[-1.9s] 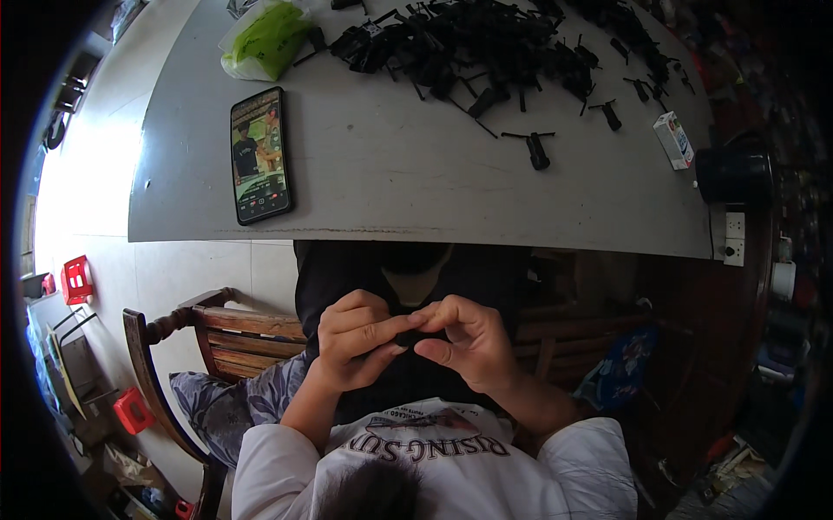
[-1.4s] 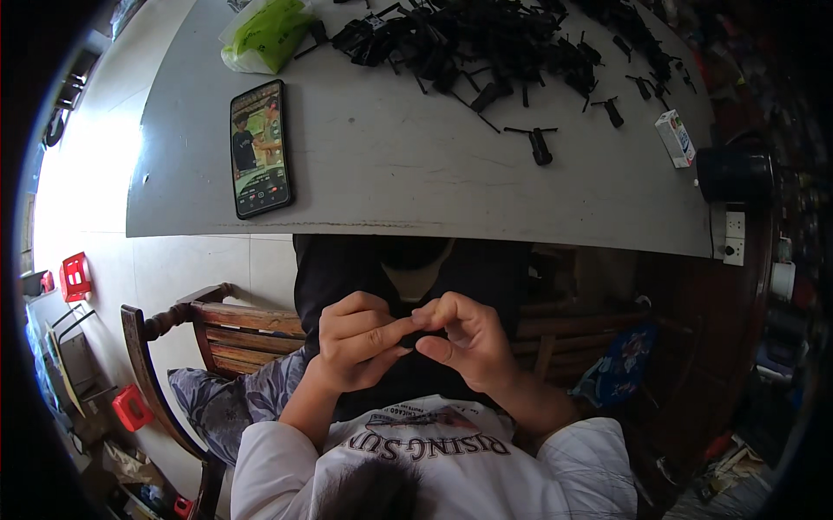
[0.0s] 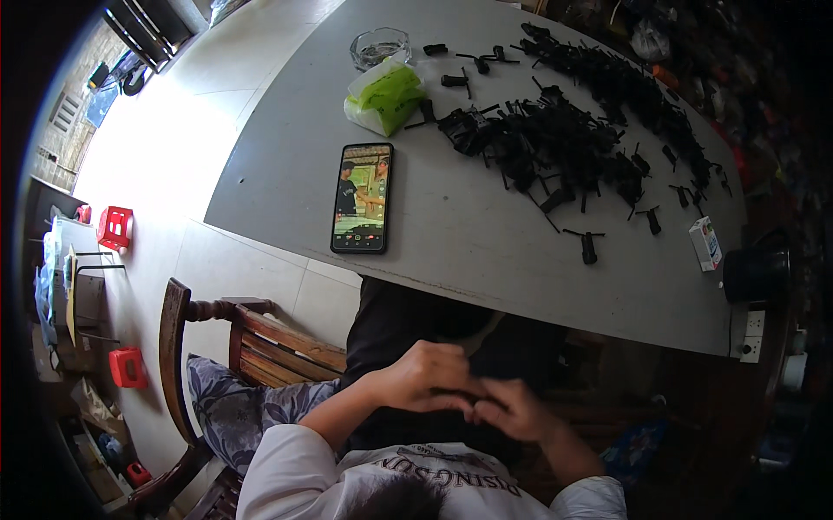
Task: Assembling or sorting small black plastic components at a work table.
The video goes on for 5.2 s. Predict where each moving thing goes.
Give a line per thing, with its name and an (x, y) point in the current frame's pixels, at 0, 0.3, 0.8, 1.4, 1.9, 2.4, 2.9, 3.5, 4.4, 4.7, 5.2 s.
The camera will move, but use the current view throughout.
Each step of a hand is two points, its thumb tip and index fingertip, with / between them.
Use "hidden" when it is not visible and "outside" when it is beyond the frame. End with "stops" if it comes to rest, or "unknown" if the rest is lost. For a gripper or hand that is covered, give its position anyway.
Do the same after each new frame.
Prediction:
black plastic component: (588, 248) (588, 248) (528, 318) (497, 365) (478, 415) (468, 429) (489, 347) (486, 377) hidden hidden hidden
black plastic component: (554, 201) (554, 201) (554, 201) (554, 201) (554, 201) (554, 201) (554, 201) (554, 201) (558, 205) (550, 245) (485, 355)
left hand: (465, 417)/(478, 399) (487, 367)/(503, 344) (502, 364)/(507, 349) (482, 366)/(491, 353) (470, 421)/(482, 406) (456, 434)/(472, 421) (480, 369)/(482, 339) (479, 385)/(491, 367) (426, 311)/(442, 312) (446, 321)/(455, 321) (475, 357)/(476, 339)
right hand: (474, 410)/(472, 400) (573, 266)/(584, 243) (544, 311)/(544, 304) (540, 362)/(510, 357) (484, 421)/(469, 407) (461, 442)/(467, 427) (489, 357)/(498, 332) (495, 399)/(495, 366) (533, 222)/(542, 207) (537, 253)/(542, 245) (527, 348)/(503, 355)

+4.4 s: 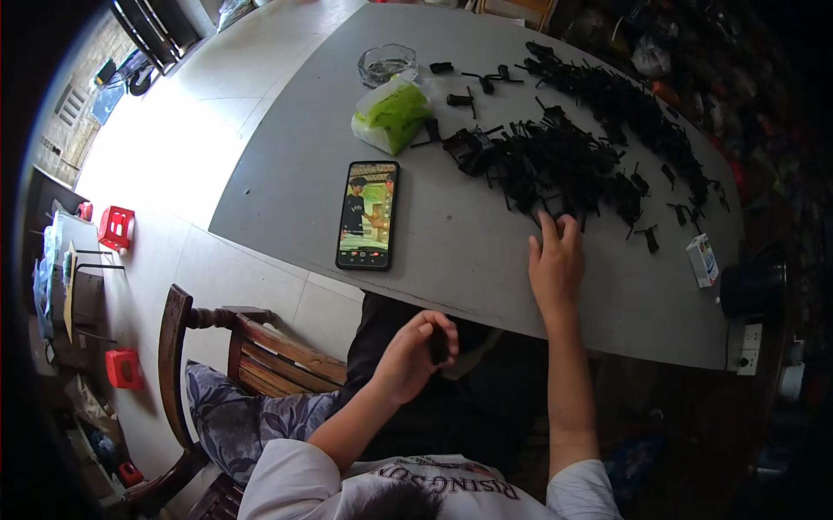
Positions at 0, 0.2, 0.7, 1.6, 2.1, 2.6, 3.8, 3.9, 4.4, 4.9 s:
black plastic component: (556, 224) (547, 262) (484, 369) (468, 425) (475, 384) (487, 384) hidden hidden hidden hidden
black plastic component: hidden hidden hidden hidden hidden hidden (498, 366) (473, 374) (487, 381) (484, 394)
left hand: (427, 327)/(442, 328) (446, 336)/(454, 337) (474, 372)/(475, 355) (456, 438)/(471, 419) (467, 392)/(473, 375) (479, 392)/(487, 375) (476, 379)/(492, 353) (468, 381)/(480, 355) (479, 394)/(500, 360) (472, 404)/(487, 378)
right hand: (532, 240)/(540, 225) (535, 270)/(540, 263) (525, 363)/(501, 370) (458, 445)/(453, 427) (493, 399)/(505, 363) (500, 380)/(503, 378) (484, 383)/(487, 353) (490, 403)/(492, 361) (488, 382)/(496, 371) (510, 375)/(486, 377)

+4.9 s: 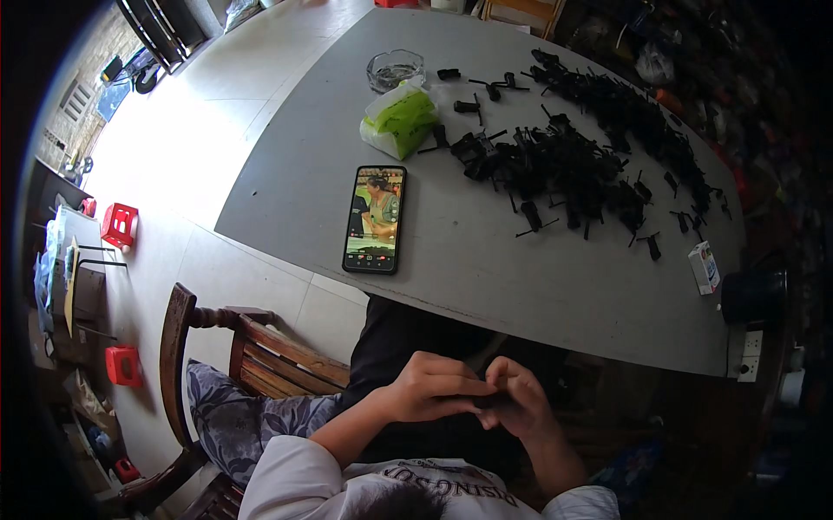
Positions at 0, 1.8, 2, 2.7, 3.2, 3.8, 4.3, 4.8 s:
black plastic component: (531, 216) (489, 371) (483, 382) (492, 387) (488, 398) (479, 388) hidden hidden
black plastic component: hidden hidden hidden hidden hidden hidden (579, 224) (564, 249)
left hand: (477, 408)/(493, 383) (470, 369)/(475, 358) (473, 388)/(479, 375) (483, 397)/(492, 372) (478, 412)/(484, 392) (470, 409)/(476, 392) (475, 370)/(488, 345) (477, 386)/(486, 367)
right hand: (516, 380)/(492, 382) (502, 386)/(489, 381) (485, 391)/(480, 379) (503, 375)/(498, 366) (497, 397)/(481, 394) (487, 395)/(484, 377) (566, 238)/(573, 225) (555, 261)/(564, 247)

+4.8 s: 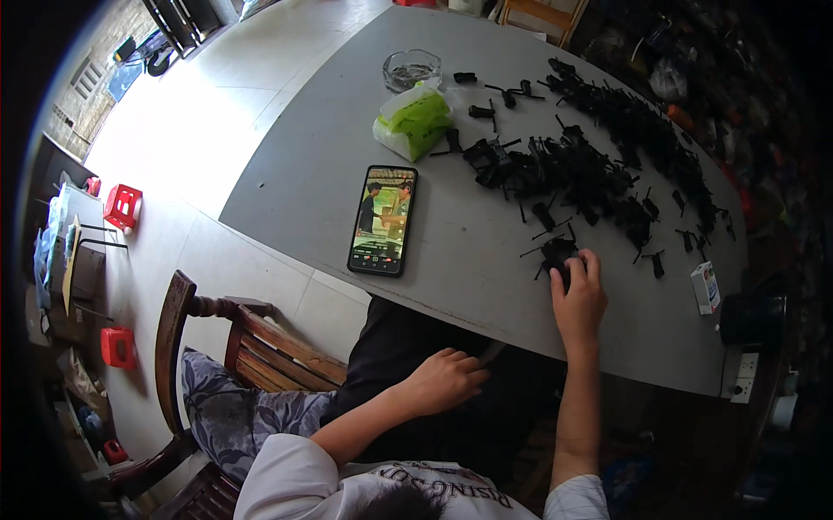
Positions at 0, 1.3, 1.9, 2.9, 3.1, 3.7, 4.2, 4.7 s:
black plastic component: (560, 247) (554, 255) (565, 254) (493, 394) (498, 389) (496, 401) (470, 443) hidden
black plastic component: (551, 252) (538, 258) (532, 273) stops
black plastic component: (556, 270) (544, 285) (542, 294) stops
black plastic component: (570, 260) (565, 264) (590, 263) (584, 279) stops
left hand: (475, 392)/(485, 374) (471, 398)/(473, 385) (471, 401)/(476, 387) (488, 402)/(497, 382) (490, 400)/(496, 380) (492, 418)/(495, 393) (461, 454)/(471, 436) (452, 363)/(452, 375)
right hand: (560, 272)/(570, 258) (566, 264)/(569, 252) (589, 256)/(589, 253) (498, 399)/(499, 376) (505, 384)/(510, 378) (531, 388)/(494, 386) (465, 449)/(462, 442) (520, 268)/(520, 248)

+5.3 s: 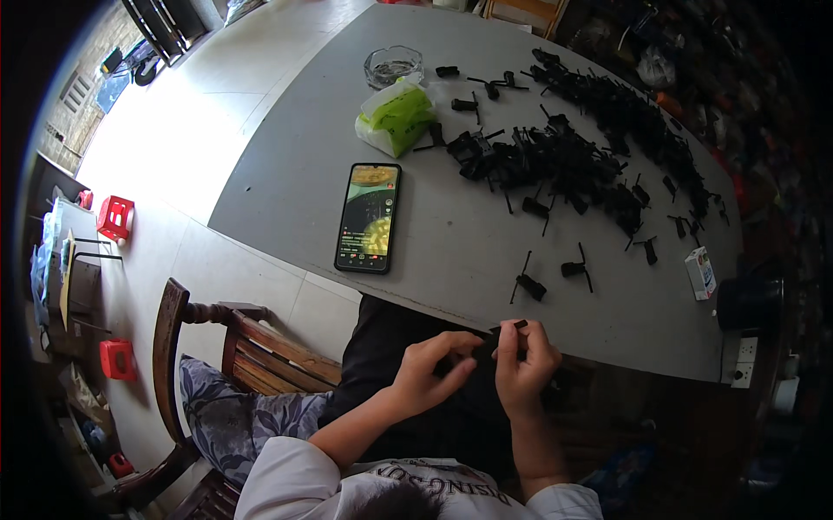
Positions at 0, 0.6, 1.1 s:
black plastic component: (495, 341) (474, 387) (474, 391)
left hand: (480, 371)/(474, 337) (468, 399)/(479, 374) (473, 400)/(490, 369)
right hand: (505, 326)/(505, 328) (474, 402)/(478, 383) (490, 377)/(487, 375)

